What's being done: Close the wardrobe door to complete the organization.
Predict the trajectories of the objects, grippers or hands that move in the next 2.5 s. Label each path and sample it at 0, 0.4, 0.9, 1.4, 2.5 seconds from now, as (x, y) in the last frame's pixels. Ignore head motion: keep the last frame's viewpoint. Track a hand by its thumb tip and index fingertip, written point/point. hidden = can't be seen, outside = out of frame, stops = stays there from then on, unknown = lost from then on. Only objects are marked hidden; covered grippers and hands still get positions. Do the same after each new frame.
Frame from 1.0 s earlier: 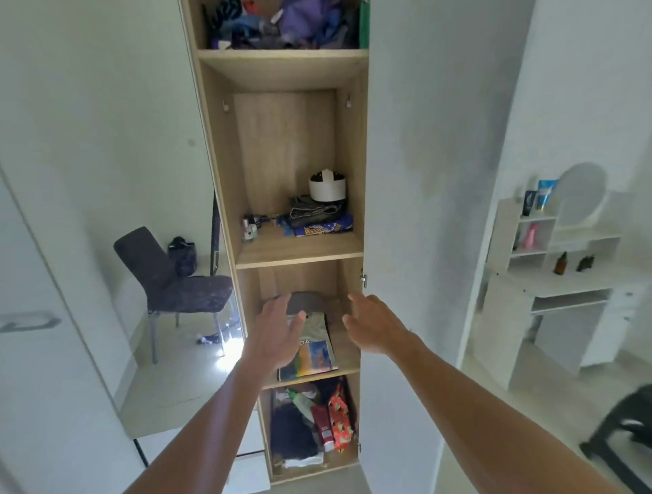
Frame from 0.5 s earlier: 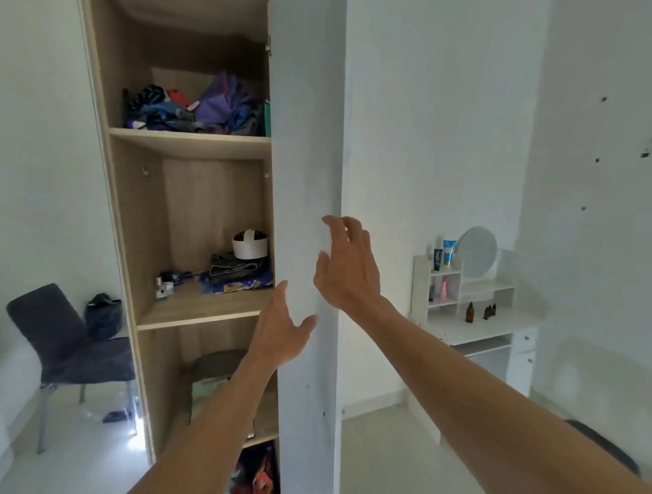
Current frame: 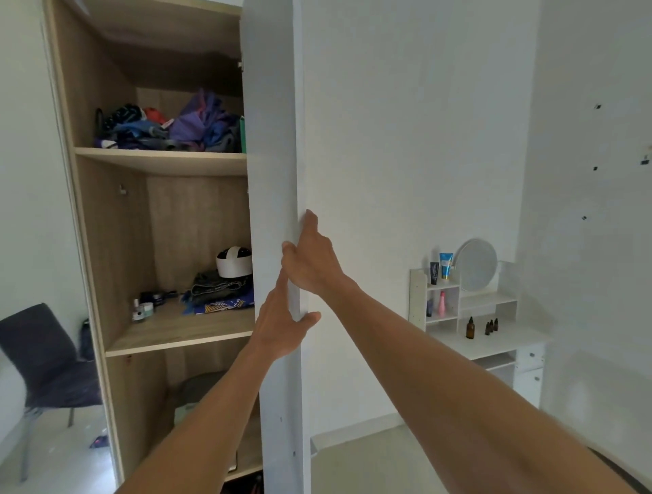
white wardrobe door: (278, 250) (266, 252) (191, 245) (166, 229) (187, 211)
left hand: (321, 312)/(289, 269) (285, 326)/(262, 272) (146, 330)/(148, 293) (77, 301)/(40, 242) (116, 273)/(85, 211)
right hand: (284, 244)/(298, 218) (256, 236)/(275, 202) (93, 235)/(128, 186) (69, 228)/(78, 198) (118, 209)/(126, 182)

